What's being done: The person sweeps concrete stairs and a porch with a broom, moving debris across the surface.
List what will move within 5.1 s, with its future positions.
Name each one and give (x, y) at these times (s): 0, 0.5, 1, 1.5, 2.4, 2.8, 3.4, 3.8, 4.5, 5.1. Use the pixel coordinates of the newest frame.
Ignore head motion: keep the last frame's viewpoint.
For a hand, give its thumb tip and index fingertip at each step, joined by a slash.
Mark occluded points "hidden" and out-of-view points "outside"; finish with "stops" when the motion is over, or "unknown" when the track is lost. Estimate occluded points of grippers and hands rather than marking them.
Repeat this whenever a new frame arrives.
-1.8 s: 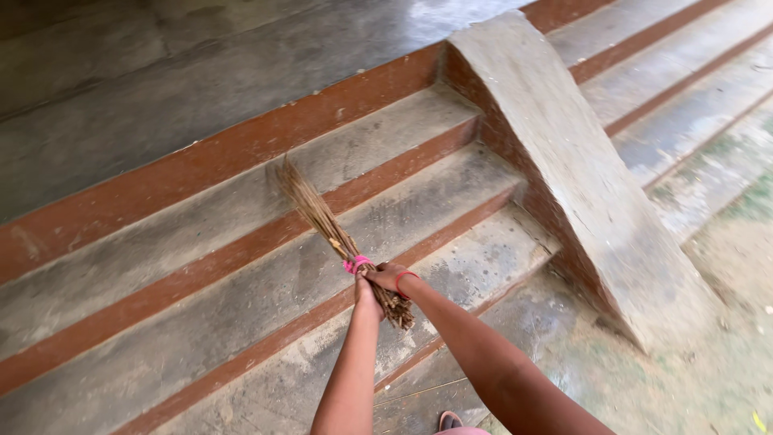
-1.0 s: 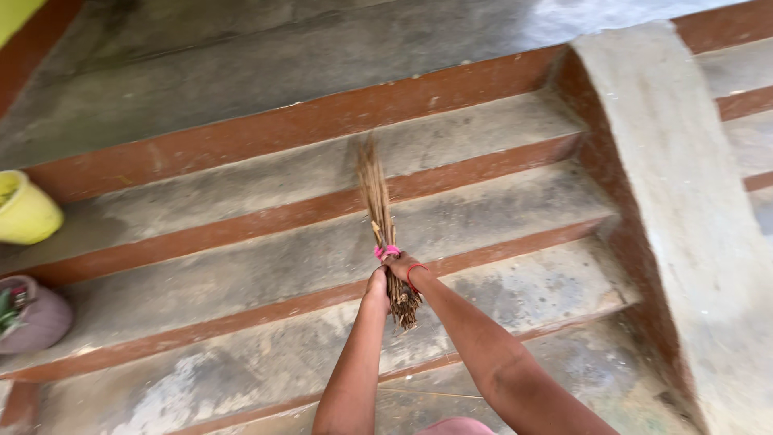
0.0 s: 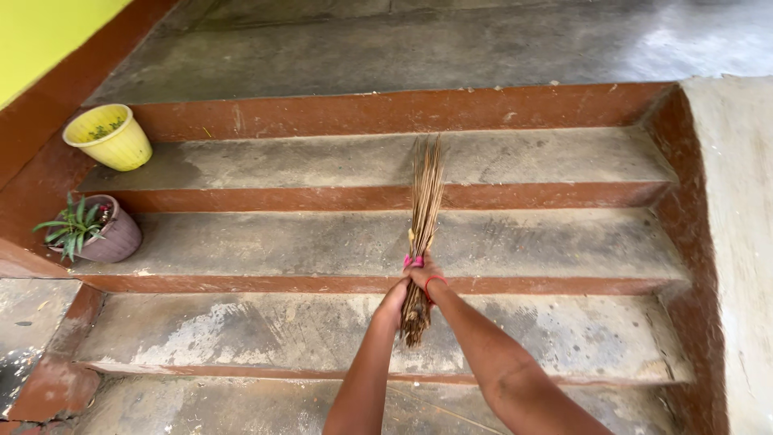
straw broom with pink tie: (420, 238) (357, 256) (438, 256) (395, 274) (529, 275) (536, 293) (464, 295) (404, 297) (373, 285) (493, 306)
left hand: (411, 276)/(428, 287) (369, 289)/(388, 288) (424, 277)/(445, 298) (395, 313)/(411, 325) (526, 313)/(543, 328) (527, 330)/(542, 348) (450, 329)/(465, 347) (392, 331)/(405, 348) (365, 323)/(382, 337) (483, 344)/(495, 366)
right hand: (407, 271)/(425, 249) (370, 292)/(372, 259) (430, 280)/(453, 269) (383, 299)/(396, 289) (520, 309)/(536, 289) (521, 325)/(537, 306) (446, 324)/(465, 305) (385, 324)/(406, 304) (359, 319)/(376, 293) (483, 341)/(496, 317)

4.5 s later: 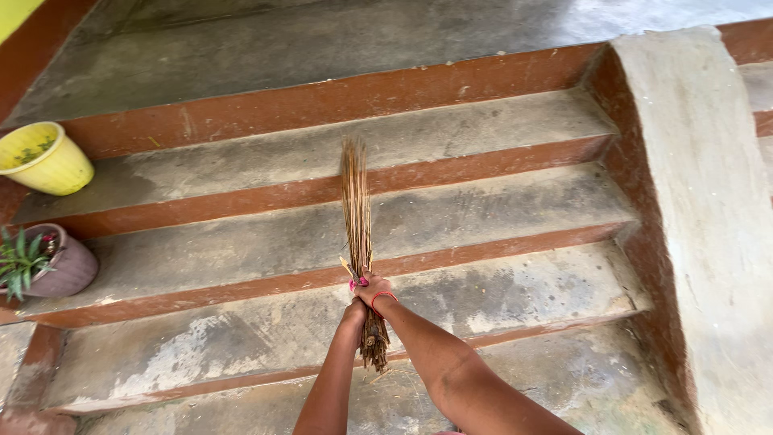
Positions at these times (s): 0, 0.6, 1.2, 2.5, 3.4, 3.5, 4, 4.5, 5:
straw broom with pink tie: (361, 256) (473, 256) (521, 258) (253, 251) (251, 242) (253, 240) (245, 263) (232, 292) (277, 287)
left hand: (361, 292)/(378, 302) (470, 290)/(482, 308) (508, 287)/(515, 306) (265, 280)/(277, 292) (273, 245)/(285, 257) (272, 247)/(283, 257) (261, 276)/(271, 285) (243, 305)/(256, 317) (285, 302)/(300, 306)
right hand: (353, 290)/(364, 264) (470, 288)/(477, 266) (509, 285)/(521, 268) (262, 278)/(259, 254) (271, 248)/(257, 240) (269, 248)/(257, 241) (246, 275)/(247, 263) (229, 308)/(241, 293) (273, 303)/(284, 291)

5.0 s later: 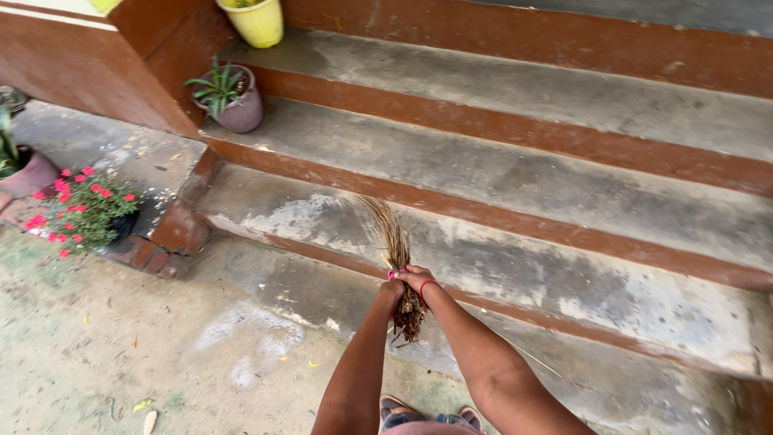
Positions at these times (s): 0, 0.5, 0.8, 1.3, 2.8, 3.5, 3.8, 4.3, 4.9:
straw broom with pink tie: (397, 256) (455, 299) (472, 331) (449, 319) (442, 248) (459, 236) (462, 234) (456, 229) (465, 237)
left hand: (400, 273)/(411, 281) (454, 319)/(462, 336) (477, 356)/(482, 374) (444, 340)/(446, 358) (434, 283)/(432, 294) (450, 279)/(453, 287) (453, 277)/(458, 283) (447, 278)/(449, 281) (468, 270)/(487, 270)
right hand: (390, 271)/(401, 261) (446, 313)/(454, 307) (462, 348)/(474, 340) (426, 331)/(435, 335) (438, 282)/(451, 260) (456, 279)/(468, 254) (458, 276)/(471, 252) (455, 276)/(466, 251) (466, 269)/(474, 250)

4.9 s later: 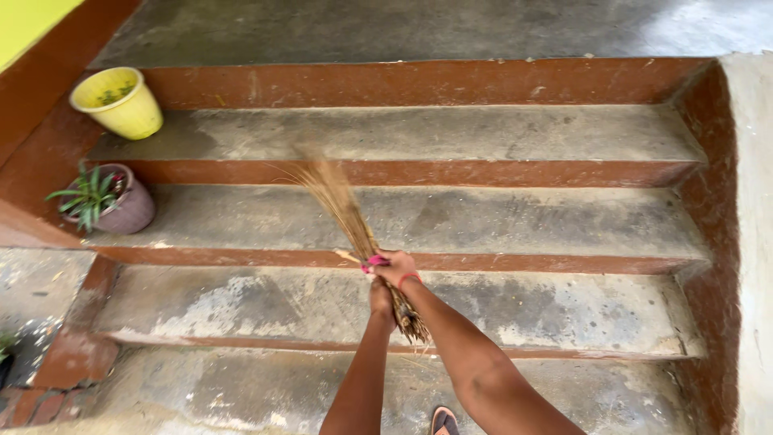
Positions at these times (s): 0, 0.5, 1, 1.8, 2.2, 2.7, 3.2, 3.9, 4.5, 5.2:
straw broom with pink tie: (364, 242) (498, 239) (407, 251) (292, 251) (303, 261) (390, 283) (473, 304) (596, 270) (610, 131) (596, 56)
left hand: (374, 272)/(392, 267) (473, 263)/(474, 281) (388, 285)/(393, 303) (309, 273)/(318, 285) (308, 283)/(314, 289) (393, 315)/(402, 325) (467, 334)/(474, 335) (562, 300)/(559, 293) (576, 182)/(578, 177) (599, 100)/(595, 95)
right hand: (371, 272)/(376, 252) (481, 261)/(490, 259) (388, 284)/(397, 286) (305, 271)/(310, 255) (303, 283)/(311, 266) (386, 308)/(400, 294) (462, 334)/(476, 316) (579, 299)/(594, 288) (595, 167)/(617, 153) (586, 84)/(600, 89)

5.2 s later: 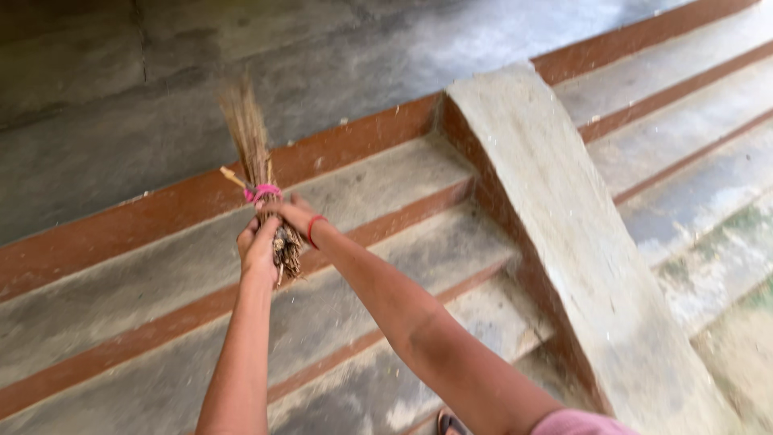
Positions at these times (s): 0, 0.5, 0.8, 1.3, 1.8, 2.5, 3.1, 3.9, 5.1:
straw broom with pink tie: (258, 175) (297, 154) (324, 146) (393, 109) (372, 125) (419, 122) (458, 131) (459, 146) (517, 265)
left hand: (275, 219)/(274, 211) (320, 180)/(317, 182) (346, 173)/(346, 171) (400, 141)/(390, 132) (390, 157)/(389, 158) (430, 156)/(426, 159) (466, 171)/(459, 167) (450, 190)/(439, 181) (484, 303)/(489, 272)
right hand: (262, 203)/(291, 192) (316, 178)/(315, 192) (345, 167)/(338, 175) (401, 134)/(395, 144) (391, 153)/(385, 162) (433, 148)/(424, 157) (455, 162)/(451, 175) (445, 174)/(458, 168) (488, 272)/(504, 277)

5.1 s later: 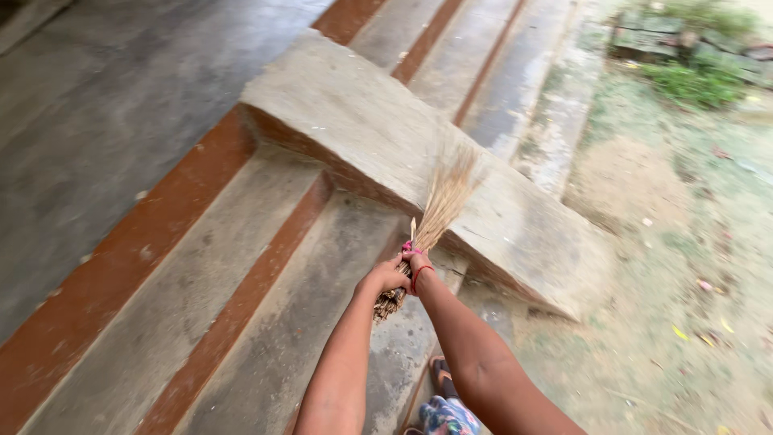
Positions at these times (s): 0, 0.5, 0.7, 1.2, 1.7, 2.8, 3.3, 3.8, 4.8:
straw broom with pink tie: (424, 233) (408, 232) (387, 247) (421, 256) (367, 215) (199, 199) (97, 273) (4, 360) outside
left hand: (407, 292)/(402, 254) (372, 289)/(374, 247) (359, 299)/(357, 265) (371, 304)/(377, 268) (360, 277)/(343, 246) (238, 227)/(228, 220) (157, 298)/(145, 303) (89, 384)/(69, 384) outside
right hand: (401, 252)/(420, 246) (385, 244)/(413, 241) (360, 260)/(385, 255) (389, 269)/(419, 268) (348, 236)/(363, 223) (229, 229)/(227, 212) (146, 301)/(140, 282) (67, 386)/(68, 380) outside

